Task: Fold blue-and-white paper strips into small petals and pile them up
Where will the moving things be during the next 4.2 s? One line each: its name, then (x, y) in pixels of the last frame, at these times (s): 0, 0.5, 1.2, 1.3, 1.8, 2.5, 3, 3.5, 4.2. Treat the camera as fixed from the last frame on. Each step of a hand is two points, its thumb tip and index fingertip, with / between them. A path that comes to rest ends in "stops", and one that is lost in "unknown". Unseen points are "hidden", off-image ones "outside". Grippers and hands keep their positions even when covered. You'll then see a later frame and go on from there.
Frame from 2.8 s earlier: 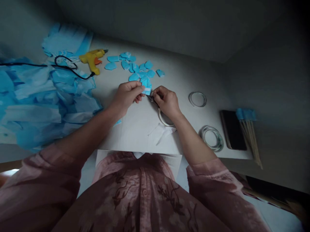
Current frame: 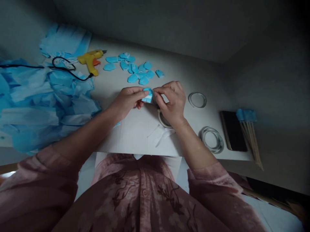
small folded blue paper petal: (147, 95) (145, 97) (147, 94) (149, 95) (152, 94) (153, 96) hidden hidden (115, 74)
left hand: (151, 93)/(145, 99) (149, 93)/(145, 99) (151, 92)/(147, 94) (151, 91)/(148, 95) (149, 98)/(147, 99) (148, 98)/(147, 98) (133, 69)/(133, 71) (120, 79)/(117, 82) (122, 104)/(123, 105)
right hand: (155, 92)/(151, 93) (151, 97)/(147, 97) (150, 94)/(153, 99) (150, 94)/(154, 99) (155, 89)/(156, 96) (159, 86)/(158, 91) (172, 77)/(166, 82) (176, 76)/(169, 79) (175, 77)/(166, 80)

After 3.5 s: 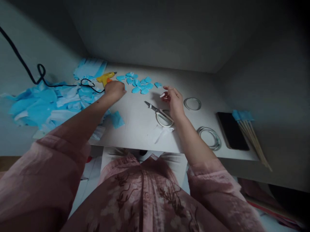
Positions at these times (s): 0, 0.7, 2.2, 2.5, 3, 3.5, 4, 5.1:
blue-and-white paper strip: (116, 119) (116, 119) (147, 100) (144, 96) (148, 100) (146, 96) (145, 96) (145, 99)
left hand: (126, 91)/(124, 93) (127, 107)/(128, 109) (150, 97)/(143, 104) (144, 94)/(141, 99) (147, 97)/(144, 102) (144, 90)/(143, 98) (147, 99)/(144, 100) (147, 100)/(146, 104)
right hand: (167, 85)/(164, 88) (166, 86)/(161, 89) (148, 97)/(153, 102) (154, 94)/(153, 95) (148, 100)/(154, 105) (149, 97)/(154, 103) (156, 93)/(156, 88) (152, 100)/(155, 103)

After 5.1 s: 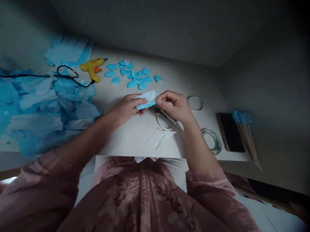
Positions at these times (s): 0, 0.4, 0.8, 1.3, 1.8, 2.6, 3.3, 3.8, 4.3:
blue-and-white paper strip: (147, 100) (148, 96) (149, 97) (150, 90) (145, 90) (147, 91) (149, 94) (150, 95) (152, 99)
left hand: (148, 100)/(146, 104) (149, 104)/(146, 101) (148, 104)/(147, 98) (152, 98)/(149, 105) (143, 92)/(142, 99) (147, 97)/(143, 103) (150, 99)/(146, 106) (147, 98)/(144, 102) (150, 99)/(146, 106)
right hand: (155, 101)/(157, 104) (155, 98)/(156, 102) (151, 103)/(156, 107) (149, 100)/(152, 106) (159, 96)/(162, 83) (151, 101)/(150, 102) (151, 98)/(157, 101) (149, 101)/(157, 105) (150, 99)/(155, 104)

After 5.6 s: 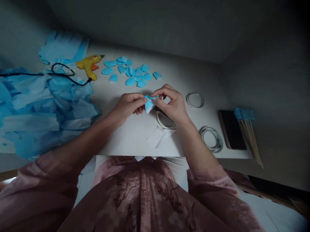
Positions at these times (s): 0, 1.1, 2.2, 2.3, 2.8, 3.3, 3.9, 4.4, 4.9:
blue-and-white paper strip: (150, 103) (147, 105) (150, 101) (149, 102) (148, 101) (148, 101) (152, 98) (151, 100) (149, 96)
left hand: (148, 100)/(147, 105) (148, 98)/(146, 102) (148, 96)/(146, 100) (148, 96)/(146, 100) (147, 95)/(147, 98) (148, 94)/(146, 98) (148, 97)/(146, 101) (150, 99)/(145, 103) (149, 97)/(143, 101)
right hand: (153, 98)/(151, 98) (152, 101)/(148, 102) (150, 95)/(154, 102) (151, 94)/(156, 103) (149, 96)/(156, 105) (147, 99)/(154, 106) (150, 95)/(159, 103) (147, 99)/(159, 105) (156, 89)/(155, 95)

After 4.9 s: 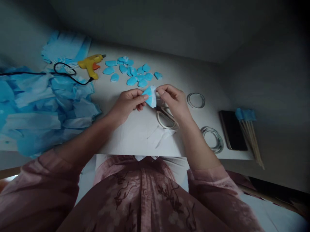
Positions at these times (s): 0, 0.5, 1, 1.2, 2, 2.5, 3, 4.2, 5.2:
blue-and-white paper strip: (150, 96) (147, 92) (148, 91) (148, 92) (148, 95) (151, 103) (149, 100) (145, 97) (146, 95)
left hand: (150, 97)/(144, 101) (148, 93)/(141, 97) (149, 95)/(143, 99) (149, 95)/(144, 99) (149, 99)/(145, 102) (152, 107)/(147, 109) (151, 103)/(147, 105) (147, 97)/(144, 101) (147, 96)/(144, 100)
right hand: (157, 89)/(157, 95) (149, 102)/(147, 96) (150, 97)/(152, 90) (150, 97)/(151, 96) (150, 97)/(153, 99) (149, 98)/(152, 99) (155, 97)/(149, 97) (148, 100)/(148, 86) (161, 88)/(155, 90)

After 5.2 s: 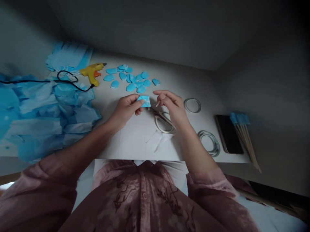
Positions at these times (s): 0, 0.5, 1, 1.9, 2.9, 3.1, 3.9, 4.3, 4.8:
right hand: (158, 95)/(152, 96) (154, 101)/(152, 92) (147, 105)/(146, 100) (146, 107)/(147, 87) (149, 103)/(151, 105) (150, 103)/(150, 105) (145, 106)/(150, 100) (146, 105)/(150, 84) (149, 104)/(150, 85)

